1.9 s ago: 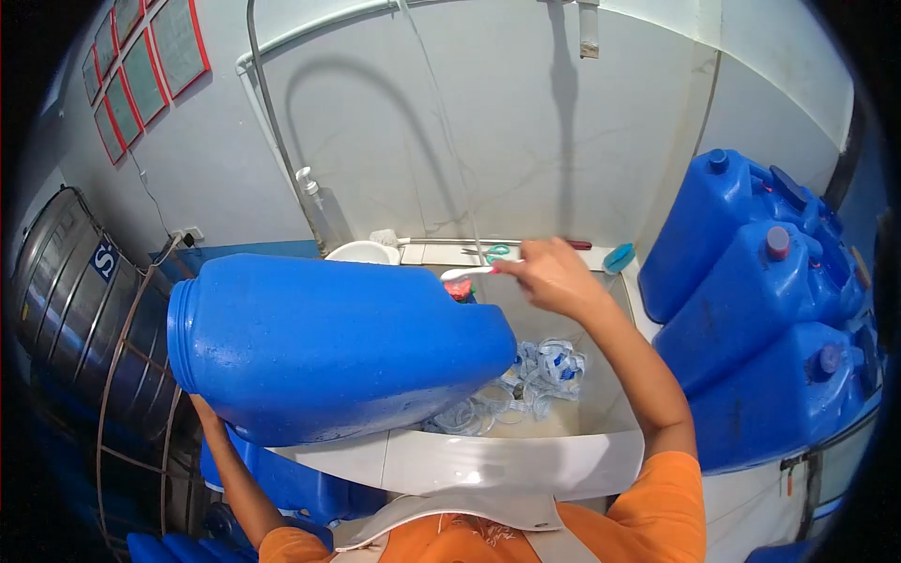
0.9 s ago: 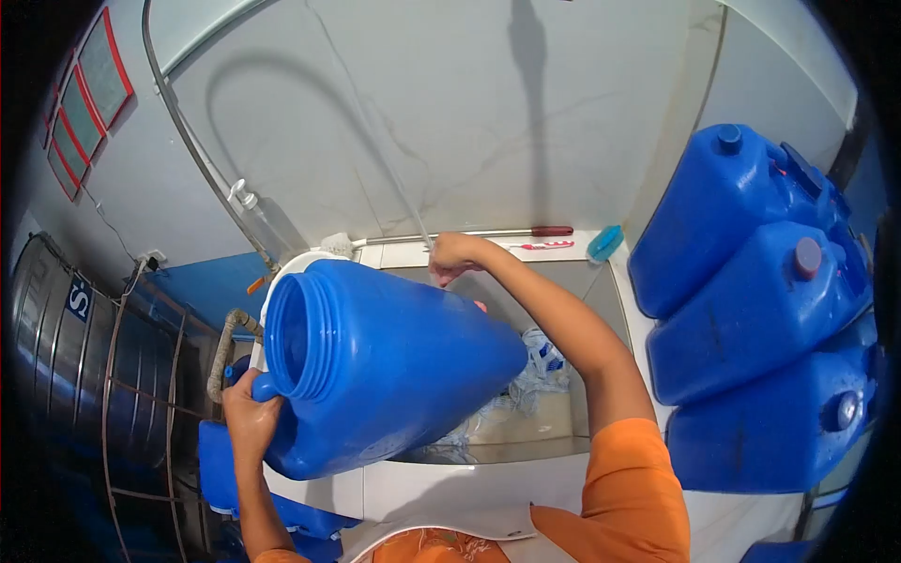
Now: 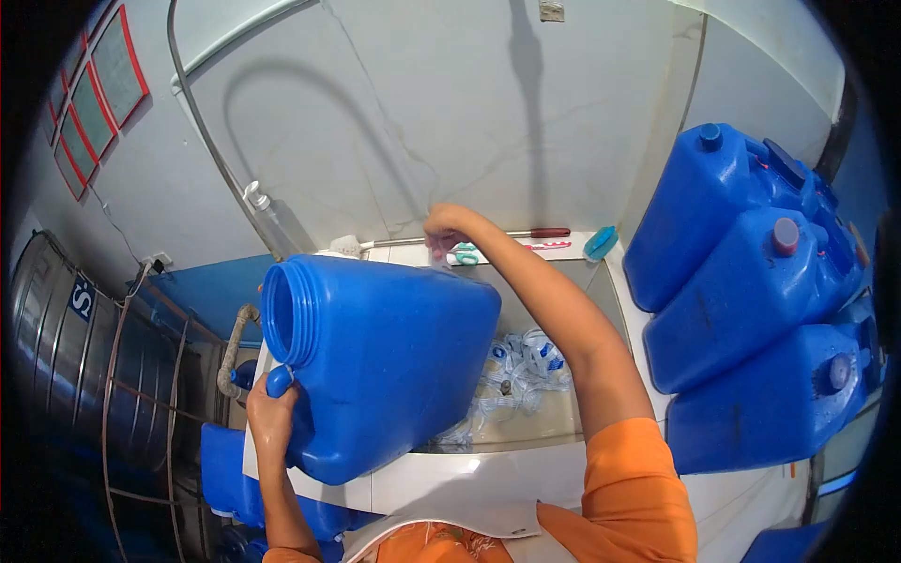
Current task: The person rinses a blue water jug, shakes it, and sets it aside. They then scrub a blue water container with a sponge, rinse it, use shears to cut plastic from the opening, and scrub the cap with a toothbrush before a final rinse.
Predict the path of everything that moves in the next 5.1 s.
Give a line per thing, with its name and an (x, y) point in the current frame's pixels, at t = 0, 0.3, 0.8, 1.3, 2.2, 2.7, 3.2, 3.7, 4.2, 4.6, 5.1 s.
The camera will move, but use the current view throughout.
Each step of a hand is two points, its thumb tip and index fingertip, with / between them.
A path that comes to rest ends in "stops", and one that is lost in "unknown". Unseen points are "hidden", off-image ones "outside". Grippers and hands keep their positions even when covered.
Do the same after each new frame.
blue water jug: (383, 363) (406, 361) (466, 353) (476, 344) (532, 389) (523, 393) stops
large round blue lid: (248, 376) (248, 376) (248, 376) (248, 376) (267, 388) (399, 309) (431, 300) (374, 336) (464, 345) (464, 287) (499, 293)
small blue cap: hidden hidden hidden hidden hidden (303, 382) (303, 382) (303, 382) (301, 383) (439, 298) (454, 331)
left hand: (292, 384)/(287, 383) (338, 373)/(332, 367) (426, 349)/(420, 334) (455, 301)/(444, 290) (318, 391)/(285, 353) (413, 272)/(423, 279) (459, 276)/(444, 270) (378, 308)/(414, 309) (314, 392)/(310, 379) (439, 282)/(441, 286) (462, 318)/(466, 316)
right hand: (434, 235)/(427, 243) (428, 238)/(422, 243) (430, 245)/(425, 251) (431, 251)/(435, 261) (555, 390)/(560, 393) (426, 244)/(427, 249) (428, 241)/(428, 249) (398, 336)/(396, 323) (464, 325)/(472, 322) (450, 253)/(457, 247) (489, 284)/(494, 254)

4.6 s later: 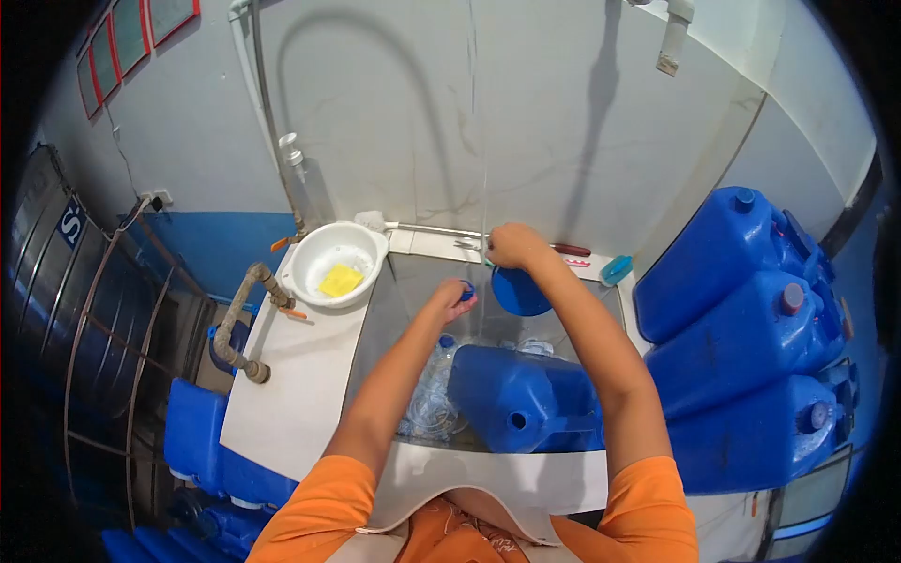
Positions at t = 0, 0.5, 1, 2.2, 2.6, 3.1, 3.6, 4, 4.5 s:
blue water jug: (524, 400) (524, 400) (546, 406) (524, 384) (512, 376) (492, 370) (431, 390) (160, 494) outside
large round blue lid: (521, 289) (556, 299) (630, 362) (591, 400) (578, 377) (528, 356) (385, 399) hidden outside
small blue cap: (466, 293) (481, 329) hidden hidden hidden hidden hidden hidden hidden
left hand: (467, 277)/(468, 281) (489, 317)/(491, 316) (535, 415)/(505, 409) (527, 407)/(520, 389) (518, 392)/(507, 379) (473, 382)/(462, 369) (361, 418)/(349, 391) unknown
right hand: (492, 251)/(497, 247) (530, 289)/(536, 261) (630, 339)/(635, 322) (605, 370)/(603, 352) (573, 356)/(601, 336) (542, 379)/(560, 364) (572, 404)/(576, 333) (444, 415)/(415, 372) (190, 493)/(194, 482)

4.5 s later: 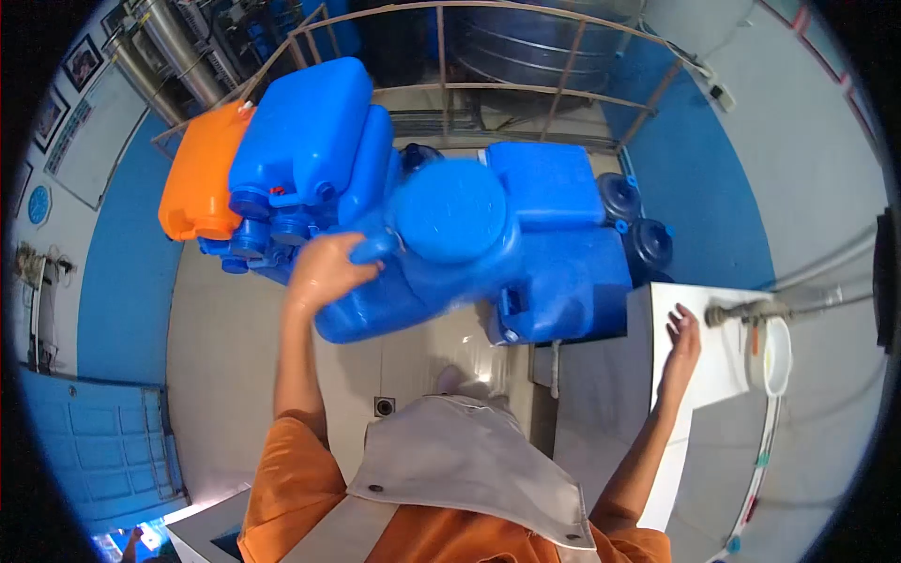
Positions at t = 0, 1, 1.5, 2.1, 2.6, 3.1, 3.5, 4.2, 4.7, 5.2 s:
blue water jug: (418, 265) (419, 312) (415, 309) (444, 315) (444, 315) hidden hidden hidden hidden hidden
large round blue lid: (450, 211) (418, 281) (412, 281) (416, 287) (416, 287) hidden hidden hidden hidden hidden
blue water jug with plastic-sealed lid: (563, 286) (563, 286) (563, 286) (544, 278) (639, 230) (806, 357) (722, 490) (717, 472) (719, 482) (717, 469)
teal-handled scissors: (762, 459) (762, 459) (762, 459) (762, 459) (762, 459) (762, 459) (762, 459) (762, 459) (768, 452) (752, 484)
left hand: (377, 267)/(366, 252) (424, 319)/(410, 313) (421, 305)/(405, 296) (498, 273)/(493, 273) (612, 99)/(623, 72) (829, 236)/(841, 196) (756, 482)/(759, 475) (759, 462)/(760, 449) (730, 484)/(735, 468) (743, 458)/(736, 441)
right hand: (689, 314)/(679, 302) (526, 341)/(525, 336) (554, 349)/(556, 342) (677, 391)/(679, 381) (705, 445)/(708, 437) outside/(710, 562) (783, 529)/(784, 522) (792, 455)/(790, 454) (774, 461)/(772, 461) (753, 492)/(753, 497)

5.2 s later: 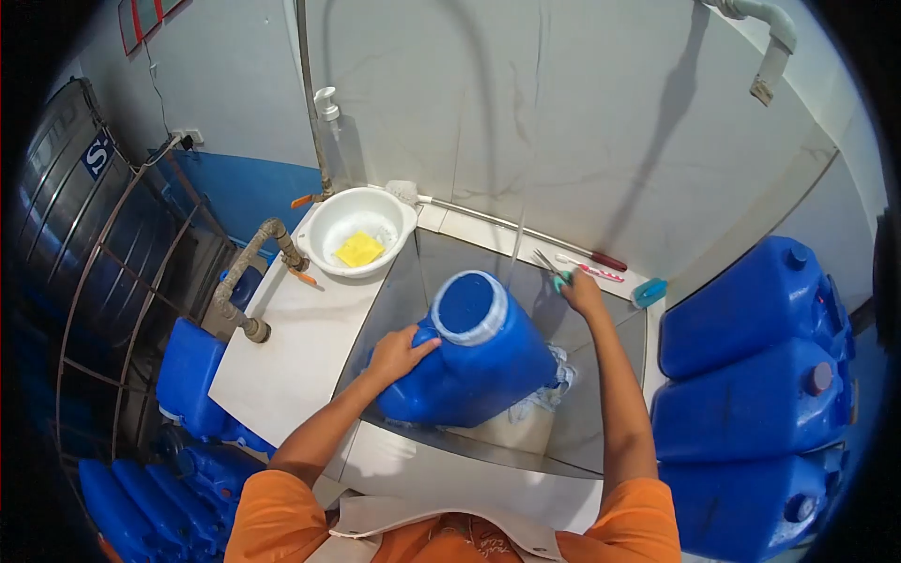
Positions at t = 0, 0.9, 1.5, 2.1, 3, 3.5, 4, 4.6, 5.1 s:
blue water jug with plastic-sealed lid: (467, 359) (470, 353) (466, 364) (468, 366) (456, 374) (453, 375) (454, 378) (469, 373) (461, 377)
teal-handled scissors: (555, 273) (493, 428) (516, 437) (501, 428) (475, 409) (491, 402) (514, 403) (511, 428) (579, 338)
small plastic cap seal: (422, 357) (478, 378) (494, 389) (500, 386) (488, 406) (481, 416) (486, 419) (493, 443) hidden
left hand: (442, 342)/(420, 340) (453, 307)/(454, 317) (450, 321)/(455, 331) (450, 325)/(456, 334) (444, 342)/(447, 348) (442, 347)/(445, 353) (444, 348)/(446, 356) (447, 333)/(454, 343) (441, 348)/(443, 352)
right hand: (561, 283)/(572, 280) (503, 421)/(476, 445) (529, 426)/(504, 455) (493, 424)/(490, 443) (494, 418)/(500, 409) (496, 414)/(509, 403) (504, 409)/(515, 405) (507, 439)/(521, 431) (572, 357)/(581, 356)

